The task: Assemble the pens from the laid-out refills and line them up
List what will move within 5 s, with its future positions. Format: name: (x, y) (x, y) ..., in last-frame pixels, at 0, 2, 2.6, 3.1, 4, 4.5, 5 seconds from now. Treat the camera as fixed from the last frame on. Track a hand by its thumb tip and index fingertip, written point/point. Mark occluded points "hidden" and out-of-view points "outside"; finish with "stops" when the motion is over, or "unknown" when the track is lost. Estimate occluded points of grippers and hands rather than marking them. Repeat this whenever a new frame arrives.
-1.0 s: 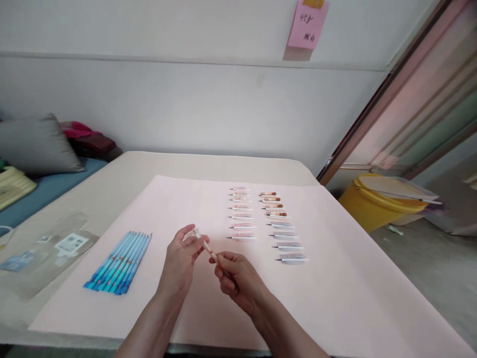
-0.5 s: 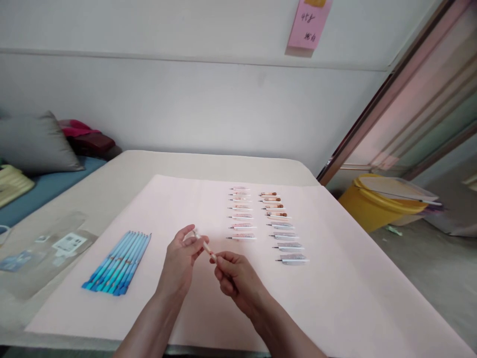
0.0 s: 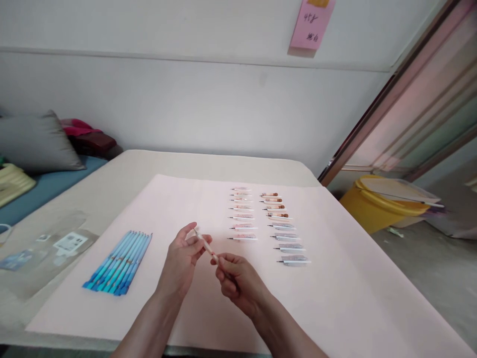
pink patterned pen: (209, 250) (159, 240) (154, 252) (149, 266) stops
white pen refill: (243, 239) (243, 239) (243, 239) (243, 239) (241, 239) (238, 245) (222, 246)
translucent pen grip tip: hidden hidden hidden hidden (221, 260) (212, 254) (203, 251)
left hand: (203, 238)/(196, 224) (161, 239)/(157, 248) (172, 230)/(169, 238) (204, 240)/(202, 247) (218, 254)/(219, 254) (210, 248)/(210, 250) (203, 245)/(202, 247)
right hand: (219, 257)/(215, 261) (228, 253)/(227, 256) (257, 243)/(250, 239) (259, 251)/(251, 249) (253, 247)/(250, 244) (257, 250)/(251, 247) (240, 254)/(237, 257)

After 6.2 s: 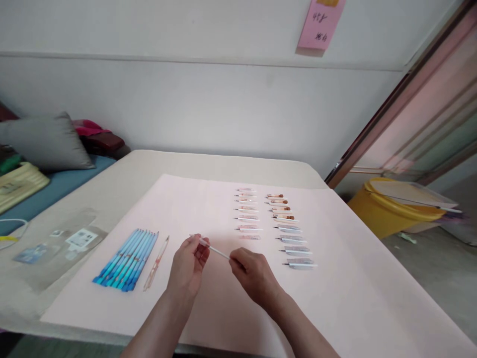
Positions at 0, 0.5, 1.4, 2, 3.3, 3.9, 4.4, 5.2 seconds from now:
white pen refill: (214, 250) (222, 253) (210, 244) (202, 240) (211, 244) hidden hidden hidden
translucent pen grip tip: (200, 241) (214, 247) (199, 238) (190, 237) (199, 237) stops
pink patterned pen barrel: (250, 237) (250, 237) (245, 236) (237, 245) (226, 251) (221, 252) stops
left hand: (200, 236)/(199, 236) (217, 244)/(217, 245) (203, 238)/(202, 239) (195, 235)/(194, 236) (205, 237)/(204, 239) (206, 235)/(207, 236) (208, 234)/(210, 237) (205, 234)/(203, 228)
right hand: (236, 259)/(233, 266) (232, 257)/(230, 258) (257, 245)/(250, 235) (245, 250)/(243, 251) (235, 255)/(229, 257) (231, 256)/(225, 262) (229, 260)/(228, 269) (226, 261)/(227, 274)

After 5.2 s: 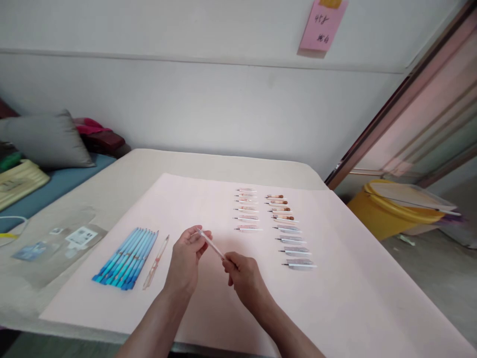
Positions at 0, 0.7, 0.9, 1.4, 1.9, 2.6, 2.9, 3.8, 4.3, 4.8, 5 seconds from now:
translucent pen grip tip: (201, 234) (201, 233) (201, 233) (201, 233) (204, 232) (203, 232) (206, 232) (208, 227) (204, 224) stops
left hand: (205, 233)/(203, 227) (205, 233)/(198, 223) (206, 233)/(199, 225) (207, 234)/(199, 224) (208, 234)/(201, 220) (209, 234)/(202, 223) (209, 234)/(204, 221) (213, 237)/(216, 241) (210, 234)/(212, 239) (214, 236)/(216, 243) (213, 236)/(216, 243)
right hand: (226, 261)/(226, 273) (224, 262)/(224, 274) (224, 263)/(224, 275) (223, 262)/(223, 275) (223, 261)/(218, 271) (219, 261)/(220, 274) (222, 262)/(217, 271) (221, 258)/(217, 266) (220, 270)/(217, 265) (220, 261)/(220, 267) (220, 260)/(222, 263)

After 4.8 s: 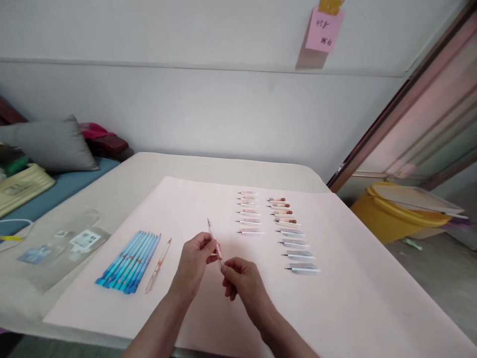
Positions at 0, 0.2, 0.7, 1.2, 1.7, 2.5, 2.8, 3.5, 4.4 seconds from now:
translucent pen grip tip: (210, 228) (208, 227) (212, 231) (171, 239) (167, 242) stops
pink patterned pen barrel: (220, 256) (219, 255) (215, 264) hidden hidden hidden (150, 270) stops
left hand: (216, 240)/(218, 246) (216, 240)/(218, 246) (215, 244)/(215, 252) (171, 242)/(166, 250) (161, 255)/(160, 255) (156, 254)/(154, 254) (211, 255)/(208, 255) (241, 279)/(246, 287) (241, 279)/(245, 275)
right hand: (222, 265)/(223, 270) (222, 264)/(225, 267) (227, 265)/(227, 266) (231, 265)/(230, 269) (235, 262)/(235, 267) (238, 264)/(237, 270) (238, 258)/(234, 269) (224, 266)/(233, 306) (234, 266)/(236, 281)

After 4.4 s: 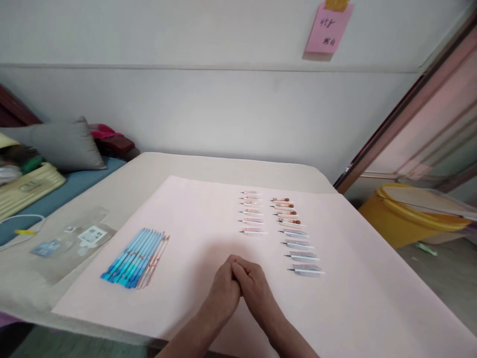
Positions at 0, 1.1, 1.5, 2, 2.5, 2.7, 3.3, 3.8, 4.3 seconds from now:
white pen refill: (253, 233) (253, 233) (242, 249) (231, 257) (227, 251) (231, 247) (223, 253) stops
translucent pen grip tip: hidden hidden hidden hidden hidden (221, 251) (201, 238) (212, 243) (213, 244)
left hand: (242, 277)/(246, 274) (217, 244)/(217, 237) (224, 260)/(223, 257) (233, 260)/(233, 262) (230, 258)/(228, 255) (219, 249)/(217, 247) (199, 236)/(196, 235) (217, 241)/(218, 244) (220, 243)/(219, 246)
right hand: (235, 264)/(237, 279) (260, 245)/(257, 240) (250, 255)/(248, 254) (241, 268)/(239, 265) (239, 265)/(234, 263) (241, 260)/(235, 257) (234, 262)/(228, 260) (234, 261)/(232, 261) (232, 263)/(232, 266)

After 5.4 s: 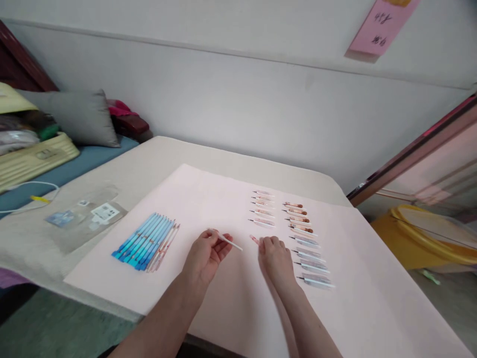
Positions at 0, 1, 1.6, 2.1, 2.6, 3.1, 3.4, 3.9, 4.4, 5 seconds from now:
white pen refill: (228, 241) (221, 234) (220, 235) hidden hidden hidden hidden hidden hidden hidden
translucent pen grip tip: (216, 234) (204, 226) (207, 227) (216, 230) (216, 229) (214, 228) (217, 228) (218, 230) (220, 233) (223, 233)
pink patterned pen barrel: (257, 242) (243, 246) (240, 248) (238, 248) (236, 249) (233, 251) (234, 249) (234, 250) stops
left hand: (219, 232)/(216, 232) (210, 225)/(207, 226) (214, 225)/(211, 227) (224, 229)/(222, 233) (223, 227)/(221, 232) (220, 226)/(218, 228) (222, 227)/(219, 223) (220, 227)/(218, 224) (222, 230)/(221, 227) (228, 233)/(225, 230)
right hand: (264, 244)/(263, 243) (251, 251)/(247, 252) (250, 252)/(245, 252) (247, 253)/(243, 259) (242, 254)/(242, 257) (239, 255)/(238, 260) (240, 254)/(239, 260) (241, 254)/(237, 253) (243, 253)/(236, 253) (243, 252)/(240, 262)

